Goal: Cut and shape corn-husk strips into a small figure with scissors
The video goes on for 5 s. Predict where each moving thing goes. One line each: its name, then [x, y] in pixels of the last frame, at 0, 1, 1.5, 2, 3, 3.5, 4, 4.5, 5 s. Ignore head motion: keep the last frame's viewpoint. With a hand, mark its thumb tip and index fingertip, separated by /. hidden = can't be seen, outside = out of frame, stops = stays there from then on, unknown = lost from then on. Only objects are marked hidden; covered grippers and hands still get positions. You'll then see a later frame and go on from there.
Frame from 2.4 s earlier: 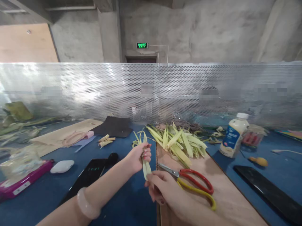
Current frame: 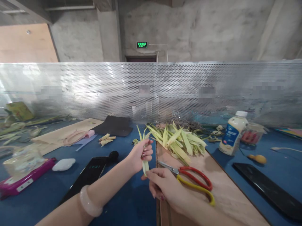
left hand: [150, 140]/[151, 142] [147, 138]/[146, 146] [144, 138]/[141, 144] [142, 138]/[143, 144] [154, 145]/[154, 149] [150, 144]/[148, 147] [151, 141]/[149, 145] [154, 141]/[152, 147] [152, 140]/[149, 147]
right hand: [146, 170]/[142, 181] [150, 177]/[146, 180] [154, 217]/[150, 223] unknown

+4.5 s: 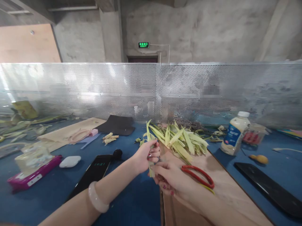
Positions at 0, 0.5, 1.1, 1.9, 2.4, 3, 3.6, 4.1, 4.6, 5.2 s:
bundle of pale green corn-husk strips: [151, 153] [150, 152] [150, 153] [148, 152] [151, 147] [154, 145] [153, 144] [154, 144] [153, 146] [154, 153]
left hand: [158, 140]/[156, 146] [156, 139]/[153, 146] [156, 140]/[153, 145] [154, 138]/[151, 144] [159, 136]/[160, 141] [162, 139]/[164, 140] [162, 138]/[162, 140] [163, 139]/[163, 140] [160, 137]/[160, 140] [158, 145]/[162, 147]
right hand: [150, 166]/[153, 175] [150, 167]/[151, 175] [150, 169]/[152, 178] [149, 170]/[148, 176] [151, 168]/[153, 172] [152, 164]/[154, 169] [152, 162]/[159, 175] [151, 165]/[157, 174] [150, 171]/[156, 178] [154, 167]/[157, 170]

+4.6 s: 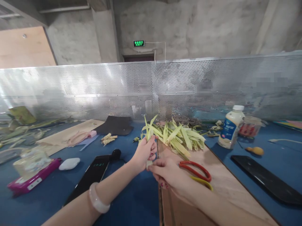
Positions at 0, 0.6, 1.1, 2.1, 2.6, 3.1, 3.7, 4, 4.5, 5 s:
bundle of pale green corn-husk strips: [150, 144] [151, 150] [145, 156] [144, 158] [139, 164] [150, 150] [145, 158] [144, 160] [144, 160] [144, 150]
left hand: [156, 134]/[156, 138] [155, 143]/[159, 145] [148, 137]/[153, 139] [146, 140]/[151, 138] [143, 136]/[147, 138] [150, 139]/[156, 142] [151, 140]/[154, 141] [149, 139]/[145, 143] [151, 139]/[145, 143] [149, 128]/[144, 137]
right hand: [148, 168]/[153, 175] [150, 164]/[154, 167] [146, 174]/[146, 180] [143, 181]/[147, 187] [141, 195]/[140, 200] [151, 165]/[148, 170] [143, 179]/[143, 185] [142, 185]/[143, 192] [142, 185]/[142, 191] [146, 178]/[150, 187]

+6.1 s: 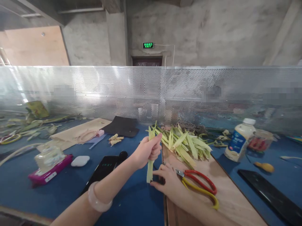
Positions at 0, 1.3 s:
bundle of pale green corn-husk strips: [151, 156] [139, 142]
left hand: [162, 134]/[151, 148] [150, 149]/[149, 149]
right hand: [152, 183]/[151, 177] [154, 148]/[153, 151]

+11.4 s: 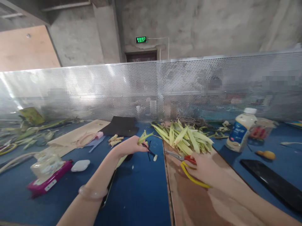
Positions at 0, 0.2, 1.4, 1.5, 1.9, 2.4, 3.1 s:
bundle of pale green corn-husk strips: [134, 147] [134, 148] [152, 154] [151, 154] [150, 154] [149, 154] [147, 155]
scissors with red and yellow handles: [187, 163] [189, 167] [196, 167] stops
thin black twist tie: [148, 149] [149, 149] hidden hidden [171, 141] [167, 134] [165, 138]
left hand: [148, 152]/[149, 152] [150, 150]/[149, 150] [162, 149]/[162, 142] [160, 150]/[162, 142] [159, 150]/[161, 132] [162, 151]/[160, 136] [161, 149]/[158, 130]
right hand: [189, 164]/[194, 164] [179, 160]/[180, 163] [179, 137]/[185, 149] [176, 142]/[181, 154] [171, 150]/[181, 158] [170, 138]/[167, 147] [169, 143]/[175, 153]

